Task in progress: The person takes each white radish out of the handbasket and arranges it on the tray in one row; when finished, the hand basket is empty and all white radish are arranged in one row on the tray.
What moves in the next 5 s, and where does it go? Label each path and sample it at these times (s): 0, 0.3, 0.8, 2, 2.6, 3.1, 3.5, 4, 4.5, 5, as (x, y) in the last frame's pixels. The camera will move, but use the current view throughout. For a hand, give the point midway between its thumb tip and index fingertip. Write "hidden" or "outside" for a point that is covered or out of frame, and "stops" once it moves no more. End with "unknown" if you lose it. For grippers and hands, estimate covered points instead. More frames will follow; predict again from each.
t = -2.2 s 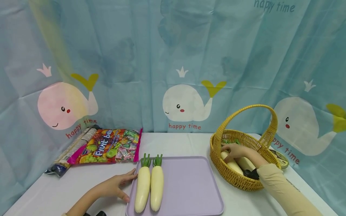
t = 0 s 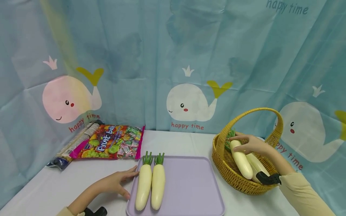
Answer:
white radish with green top: (241, 159) (242, 162) (246, 175) (220, 192) (186, 183) (178, 185) (177, 187) (174, 186) (171, 185) (171, 185)
right hand: (230, 146) (231, 148) (234, 158) (205, 175) (175, 168) (168, 170) (166, 172) (164, 171) (171, 168) (204, 165)

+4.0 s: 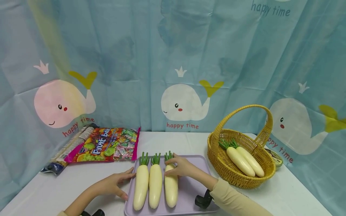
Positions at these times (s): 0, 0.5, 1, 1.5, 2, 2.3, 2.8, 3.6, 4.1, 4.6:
white radish with green top: (241, 161) (241, 161) (241, 161) (241, 161) (241, 161) (241, 161) (238, 159) (236, 159) (236, 158) (231, 153)
right hand: (161, 171) (167, 167) (200, 162) (224, 158) (228, 142) (226, 143) (224, 148) (222, 154) (223, 154) (223, 150)

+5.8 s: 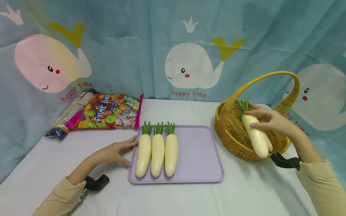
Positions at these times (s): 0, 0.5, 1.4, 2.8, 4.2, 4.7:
white radish with green top: (255, 135) (261, 155) (239, 167) (189, 154) (186, 157) (186, 157)
right hand: (246, 120) (250, 140) (224, 154) (179, 140) (183, 142) (212, 140)

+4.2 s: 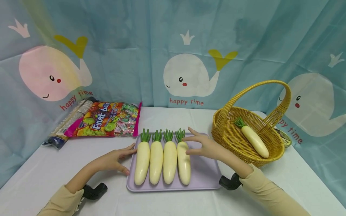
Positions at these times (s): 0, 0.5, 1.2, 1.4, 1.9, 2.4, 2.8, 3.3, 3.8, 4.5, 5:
white radish with green top: (255, 141) (255, 141) (255, 141) (255, 141) (255, 141) (255, 141) (255, 141) (254, 141) (252, 141) (249, 137) (250, 135)
right hand: (181, 148) (210, 145) (254, 126) (252, 120) (240, 114) (239, 127) (238, 133) (238, 132) (238, 132) (237, 126) (241, 122)

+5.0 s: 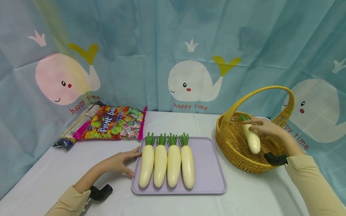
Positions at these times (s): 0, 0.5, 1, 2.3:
white radish with green top: (252, 138) (254, 139) (262, 144) (260, 188)
right hand: (244, 126) (247, 127) (255, 130) (250, 176)

